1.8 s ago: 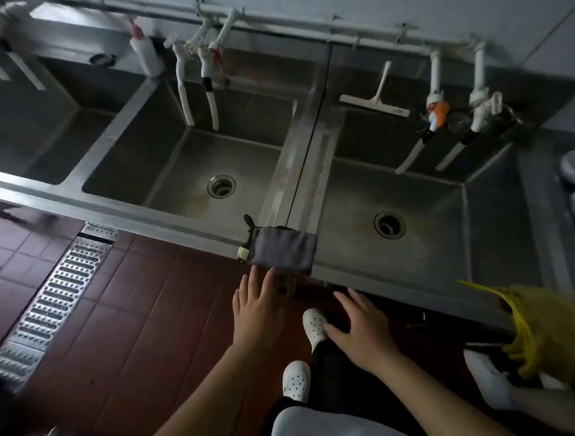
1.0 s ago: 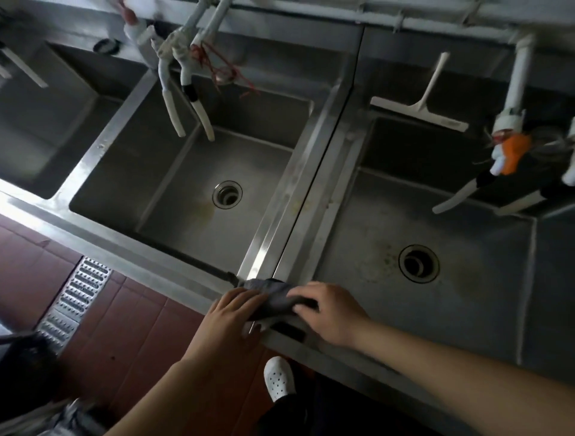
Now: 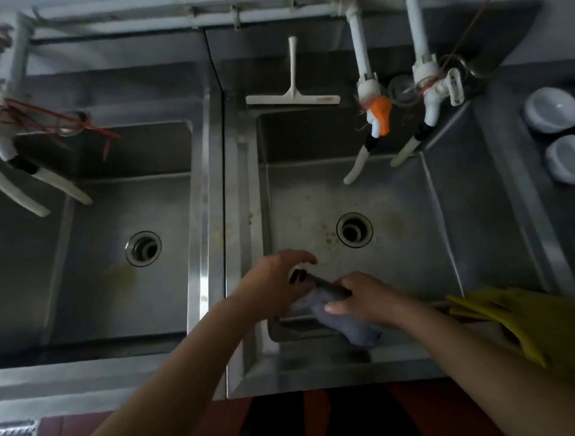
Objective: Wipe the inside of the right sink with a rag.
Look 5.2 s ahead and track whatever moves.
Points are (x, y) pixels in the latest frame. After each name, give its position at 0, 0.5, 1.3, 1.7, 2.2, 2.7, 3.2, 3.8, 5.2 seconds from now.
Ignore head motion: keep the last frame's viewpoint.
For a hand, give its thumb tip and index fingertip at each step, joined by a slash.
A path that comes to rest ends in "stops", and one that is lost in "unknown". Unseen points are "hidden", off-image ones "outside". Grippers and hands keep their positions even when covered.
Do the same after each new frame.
dark gray rag: (331, 307) (296, 216) (237, 286) (266, 344) (343, 253) (305, 169) (295, 170) (309, 264) (314, 299)
left hand: (311, 279)/(317, 256) (214, 232)/(204, 211) (204, 344)/(199, 317) (188, 338)/(190, 308) (260, 223)/(241, 189) (257, 180)/(237, 156) (258, 182)/(237, 158) (257, 181)/(236, 158) (260, 187)/(249, 166)
right hand: (324, 305)/(331, 307) (292, 209)/(293, 214) (239, 329)/(220, 301) (265, 386)/(245, 370) (346, 244)/(338, 247) (306, 178)/(309, 174) (277, 186)/(281, 172) (291, 285)/(296, 267) (309, 309)/(312, 299)

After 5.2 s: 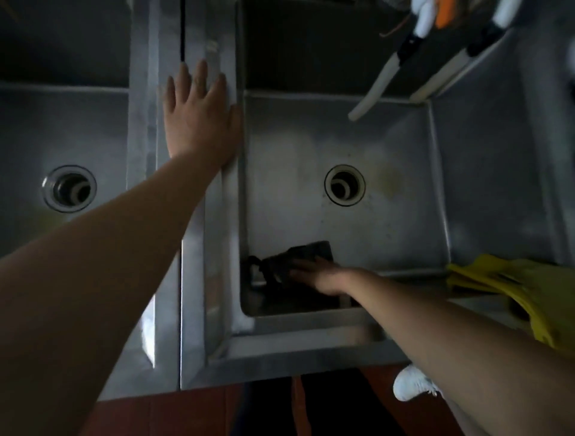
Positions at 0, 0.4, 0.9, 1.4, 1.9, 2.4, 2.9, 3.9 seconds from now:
dark gray rag: (296, 263) (314, 273) (319, 222) (298, 119) (321, 160) (370, 159) (390, 111) (372, 240)
left hand: (237, 104)/(222, 71) (314, 282)/(321, 265) (329, 254)/(325, 230) (328, 136)/(307, 119) (340, 183)/(325, 163) (380, 185)/(376, 163) (405, 133)/(396, 115) (373, 274)/(381, 254)
right hand: (290, 274)/(292, 263) (392, 274)/(390, 246) (396, 268)/(398, 244) (370, 207)/(387, 178) (396, 241)/(421, 196) (395, 246)/(420, 197) (392, 247)/(417, 199) (415, 248)/(416, 239)

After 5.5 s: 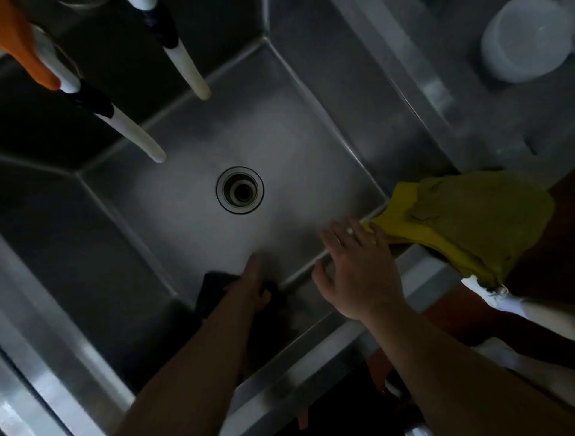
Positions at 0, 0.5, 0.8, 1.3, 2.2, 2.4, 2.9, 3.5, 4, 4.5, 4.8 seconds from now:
dark gray rag: (220, 293) (260, 272) (291, 251) (328, 161) (281, 108) (318, 147) (254, 128) (158, 219) (193, 260) (221, 223) (240, 286)
left hand: (265, 252)/(267, 274) (260, 305)/(276, 281) (285, 283)/(310, 261) (343, 189)/(348, 166) (309, 134)/(304, 111) (338, 174)/(344, 155) (276, 150)/(272, 128) (193, 221)/(159, 214) (228, 252)/(193, 248) (254, 246)/(240, 219) (233, 317)/(249, 303)
right hand: (317, 261)/(326, 237) (315, 263)/(319, 226) (382, 218)/(385, 171) (374, 122)/(359, 73) (375, 106)/(364, 68) (374, 108)/(363, 72) (372, 125)/(352, 84) (286, 233)/(281, 199) (283, 242)/(275, 202) (278, 222)/(276, 183) (285, 229)/(280, 192)

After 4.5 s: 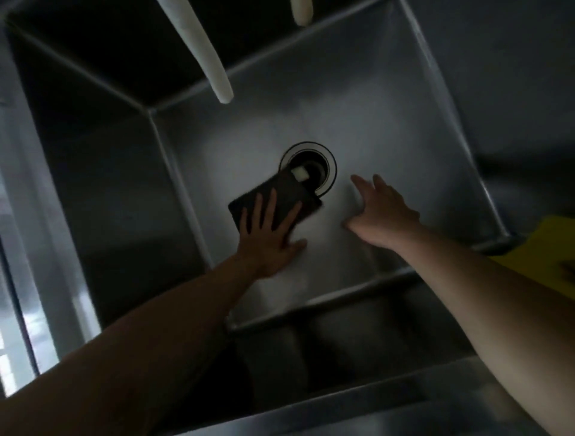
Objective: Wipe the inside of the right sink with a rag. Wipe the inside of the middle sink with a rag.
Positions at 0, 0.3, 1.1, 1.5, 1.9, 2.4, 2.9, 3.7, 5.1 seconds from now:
dark gray rag: (274, 202) (275, 281) (379, 177) (329, 158) (361, 141) (278, 195) (286, 290) outside outside
left hand: (304, 241)/(297, 204) (256, 313)/(279, 304) (345, 208)/(349, 180) (281, 253)/(252, 222) (283, 250)/(253, 223) (284, 249)/(252, 222) (260, 282)/(261, 248) (277, 406)/(321, 310) outside
right hand: (342, 220)/(354, 172) (349, 232)/(356, 185) (371, 193)/(391, 159) (292, 194)/(308, 155) (322, 161)/(352, 127) (271, 230)/(259, 197) (300, 279)/(281, 263) outside/(263, 370) outside

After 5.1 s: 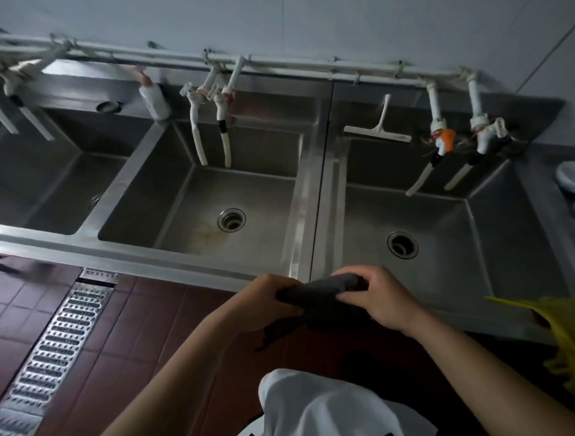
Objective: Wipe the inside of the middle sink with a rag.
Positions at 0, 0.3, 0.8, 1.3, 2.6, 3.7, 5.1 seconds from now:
dark gray rag: (322, 298) (296, 276) (231, 228) (187, 215) (103, 207) (207, 225) (197, 214)
left hand: (300, 310)/(310, 296) (294, 289)/(301, 268) (240, 236)/(241, 235) (182, 218)/(192, 209) (45, 251)/(46, 232) (134, 194)/(128, 168) (149, 172)/(148, 149)
right hand: (336, 295)/(327, 280) (299, 281)/(283, 261) (239, 221)/(229, 212) (180, 222)/(185, 215) (94, 221)/(93, 210) (211, 213)/(213, 214) (176, 233)/(178, 216)

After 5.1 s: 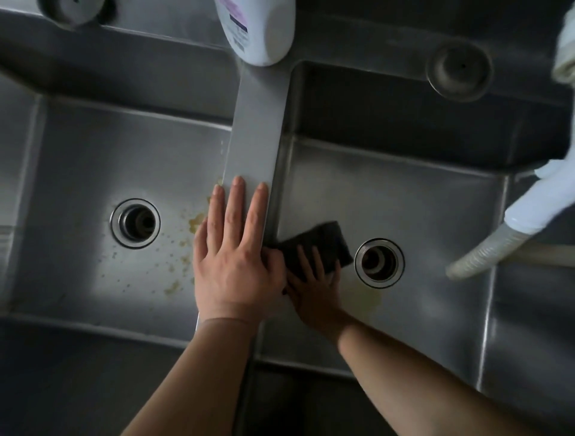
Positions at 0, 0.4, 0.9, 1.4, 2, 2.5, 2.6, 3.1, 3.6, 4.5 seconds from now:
dark gray rag: (314, 251) (330, 166) (316, 205) (283, 323) (364, 325) (312, 302) (325, 277) (411, 310) (347, 296) (425, 299)
left hand: (269, 255)/(254, 187) (266, 252)/(256, 187) (273, 252)/(257, 187) (267, 256)/(259, 196) (317, 432)/(304, 392) outside/(310, 419) (318, 435)/(308, 421) (314, 433)/(307, 425) outside/(311, 422) (323, 435)/(309, 412)
right hand: (287, 291)/(284, 258) (290, 169)/(302, 144) (286, 236)/(286, 210) (307, 364)/(281, 361) (382, 360)/(367, 333) (309, 334)/(298, 304) (304, 302)/(312, 272) (392, 346)/(397, 312) (315, 350)/(320, 313) (441, 321)/(458, 279)

